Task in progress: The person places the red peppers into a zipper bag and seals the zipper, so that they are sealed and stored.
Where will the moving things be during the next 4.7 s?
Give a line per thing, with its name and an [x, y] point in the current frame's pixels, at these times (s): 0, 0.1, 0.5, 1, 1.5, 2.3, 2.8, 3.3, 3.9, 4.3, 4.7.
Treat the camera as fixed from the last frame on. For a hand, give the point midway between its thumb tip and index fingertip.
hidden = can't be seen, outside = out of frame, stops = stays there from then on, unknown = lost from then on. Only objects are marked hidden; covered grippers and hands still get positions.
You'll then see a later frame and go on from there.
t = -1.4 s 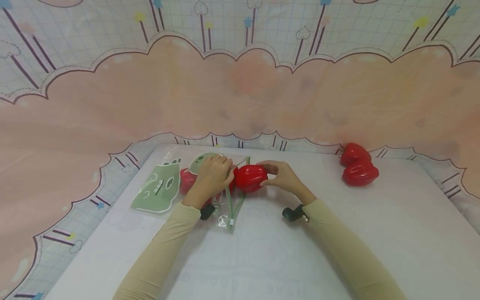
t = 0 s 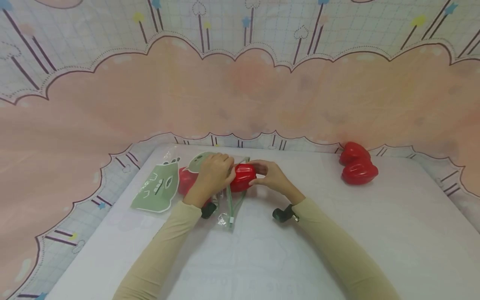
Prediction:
red bell pepper: [241, 177] [241, 176] [238, 174] [239, 173] [237, 176] [234, 180] [230, 182] stops
left hand: [227, 167] [228, 167] [229, 165] [228, 165] [227, 167] [224, 169] [225, 169] [223, 169] [216, 173] [214, 181] [217, 182]
right hand: [242, 173] [241, 173] [239, 171] [241, 170] [239, 170] [237, 172] [235, 173] [246, 169] [270, 165] [293, 161] [327, 155]

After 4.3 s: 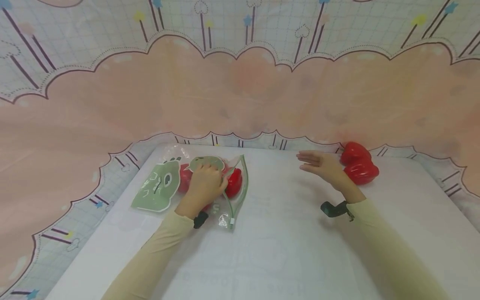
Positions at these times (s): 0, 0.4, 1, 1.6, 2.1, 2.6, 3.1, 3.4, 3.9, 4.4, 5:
left hand: [216, 180] [218, 181] [219, 175] [218, 173] [217, 175] [223, 169] [226, 167] [227, 166] [223, 169] stops
right hand: [294, 160] [328, 154] [368, 158] [368, 165] [364, 167] unknown

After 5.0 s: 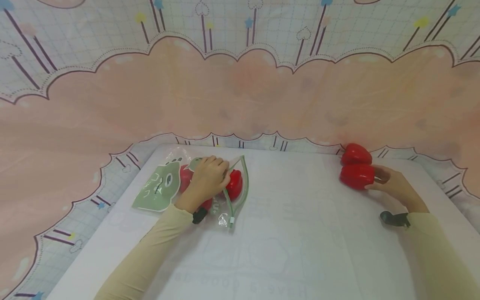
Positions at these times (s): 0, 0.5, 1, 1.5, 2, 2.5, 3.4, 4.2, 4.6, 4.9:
red bell pepper: [357, 176] [352, 169] [321, 167] [292, 172] [276, 175] [263, 178] [247, 178] [238, 173] [236, 170] [235, 169]
right hand: [360, 175] [356, 168] [326, 166] [296, 171] [280, 174] [266, 175] [251, 175] [240, 171] [237, 169] [236, 168]

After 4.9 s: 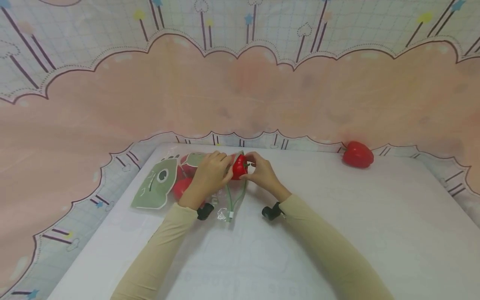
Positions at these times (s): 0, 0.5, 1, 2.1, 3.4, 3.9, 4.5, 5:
right hand: [237, 167] [233, 167] [233, 170] [254, 166] [342, 143] [363, 143] [371, 149] [366, 152]

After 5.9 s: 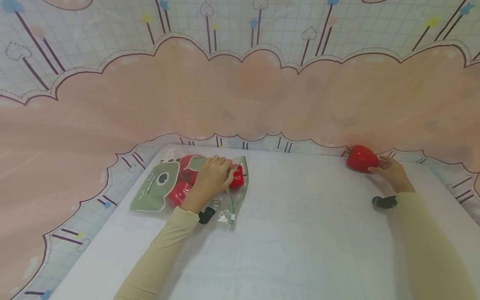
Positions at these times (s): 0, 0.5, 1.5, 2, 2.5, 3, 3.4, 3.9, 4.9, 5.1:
red bell pepper: [362, 158] [361, 158] [360, 159] [366, 159] [362, 157] [333, 161] [303, 166] [279, 174] [260, 180] [258, 180]
right hand: [369, 161] [365, 161] [362, 159] [370, 159] [365, 156] [336, 159] [307, 166] [281, 172] [262, 178] [260, 177]

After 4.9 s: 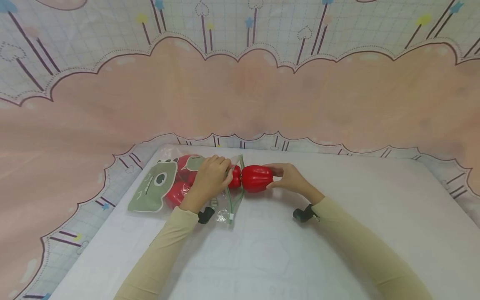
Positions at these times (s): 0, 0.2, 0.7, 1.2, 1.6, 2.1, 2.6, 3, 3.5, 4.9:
red bell pepper: [257, 178] [256, 178] [249, 176] [243, 176] [240, 172] [243, 179] [241, 187] [237, 185] [234, 187] [224, 188]
right hand: [259, 176] [258, 176] [251, 174] [244, 174] [242, 171] [244, 176] [242, 182] [239, 180] [236, 179] [227, 180]

